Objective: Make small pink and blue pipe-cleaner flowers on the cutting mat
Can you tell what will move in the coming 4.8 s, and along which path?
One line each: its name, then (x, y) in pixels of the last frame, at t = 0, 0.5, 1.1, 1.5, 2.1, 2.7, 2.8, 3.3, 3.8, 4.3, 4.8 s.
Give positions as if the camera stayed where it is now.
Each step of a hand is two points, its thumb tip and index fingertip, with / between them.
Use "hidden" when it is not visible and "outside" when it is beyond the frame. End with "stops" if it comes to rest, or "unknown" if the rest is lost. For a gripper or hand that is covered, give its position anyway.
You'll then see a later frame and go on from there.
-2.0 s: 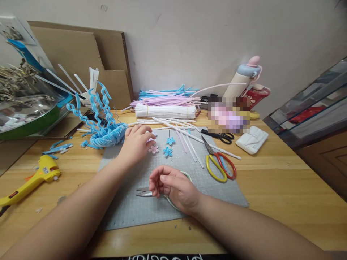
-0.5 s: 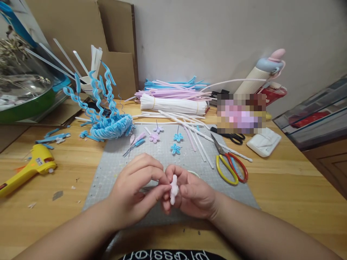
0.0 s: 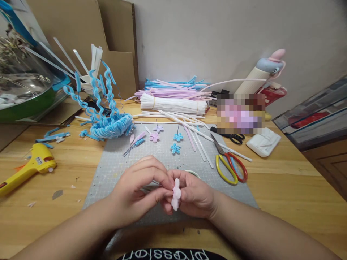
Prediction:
pale pink pipe-cleaner flower: (176, 194) (175, 199) (179, 189) (178, 195) (178, 191) (180, 181) (180, 183) (170, 196) (169, 178) (169, 173) (170, 167)
left hand: (173, 189)/(173, 192) (173, 189)/(171, 198) (169, 181)/(172, 183) (167, 183)/(171, 187) (166, 181)/(168, 183) (160, 172)/(163, 174) (160, 172)/(161, 168) (164, 175)/(161, 180) (171, 186)/(168, 169) (173, 181)/(170, 163) (167, 174)/(169, 168)
right hand: (181, 196)/(172, 190) (178, 200)/(170, 191) (182, 178)/(174, 186) (177, 183)/(173, 189) (186, 185)/(172, 183) (185, 181)/(176, 176) (182, 184)/(178, 179) (168, 183)/(170, 186) (172, 175)/(176, 177) (175, 178)/(176, 180) (173, 179)/(173, 178)

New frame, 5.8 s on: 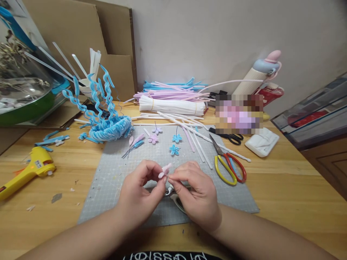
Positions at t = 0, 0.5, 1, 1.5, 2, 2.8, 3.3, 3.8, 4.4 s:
pale pink pipe-cleaner flower: (165, 171) (151, 156) (149, 151) stops
blue pipe-cleaner flower: (174, 150) (174, 150) (176, 149) (160, 166) (167, 167) (161, 165) (158, 164) (161, 165) (156, 174)
left hand: (163, 178)/(162, 176) (150, 152)/(149, 158) (142, 149)/(145, 145) (163, 169)/(164, 158) (168, 178)/(164, 159) (165, 171)/(161, 169) (164, 167)/(159, 165) (165, 169)/(160, 168) (161, 171)/(165, 173)
right hand: (171, 179)/(169, 182) (179, 175)/(175, 169) (180, 151)/(177, 146) (175, 164)/(174, 156) (175, 169)/(174, 171) (172, 171)/(174, 174) (172, 171)/(174, 172) (175, 172)/(177, 179) (171, 172)/(171, 174)

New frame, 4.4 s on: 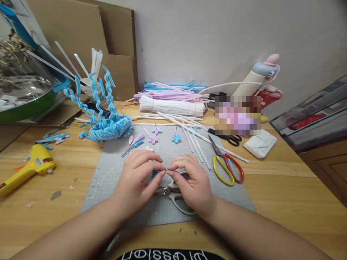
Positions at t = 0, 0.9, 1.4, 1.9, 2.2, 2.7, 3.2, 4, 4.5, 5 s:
blue pipe-cleaner flower: (155, 173) (158, 163) (160, 159) (161, 146) stops
blue pipe-cleaner flower: (176, 139) (176, 139) (176, 139) (175, 139) (174, 139) (159, 164) (157, 163) (155, 163) (152, 161) (151, 158)
left hand: (160, 170)/(164, 172) (159, 166)/(163, 171) (151, 159)/(152, 150) (133, 148)/(135, 142) (135, 151)/(136, 145) (160, 168)/(158, 155) (154, 166)/(157, 160) (158, 166)/(158, 164) (156, 164)/(155, 166) (156, 161)/(154, 156)
right hand: (170, 171)/(170, 173) (170, 168)/(170, 172) (173, 158)/(173, 161) (171, 132)/(169, 133) (175, 136)/(176, 136) (160, 159)/(160, 159) (162, 168)/(162, 167) (163, 167)/(162, 170) (166, 166)/(166, 170) (168, 164)/(168, 168)

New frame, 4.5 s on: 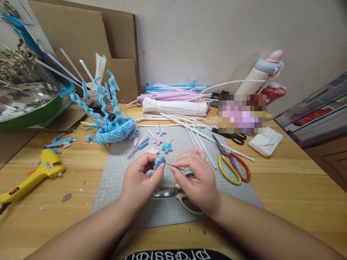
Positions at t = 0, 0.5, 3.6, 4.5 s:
blue pipe-cleaner flower: (159, 162) (159, 159) (176, 134) (176, 134)
left hand: (163, 165)/(162, 167) (164, 162)/(160, 157) (162, 167)/(163, 156) (177, 188)/(180, 187)
right hand: (173, 167)/(174, 170) (175, 164)/(175, 169) (269, 107)/(257, 111) (176, 184)/(178, 197)

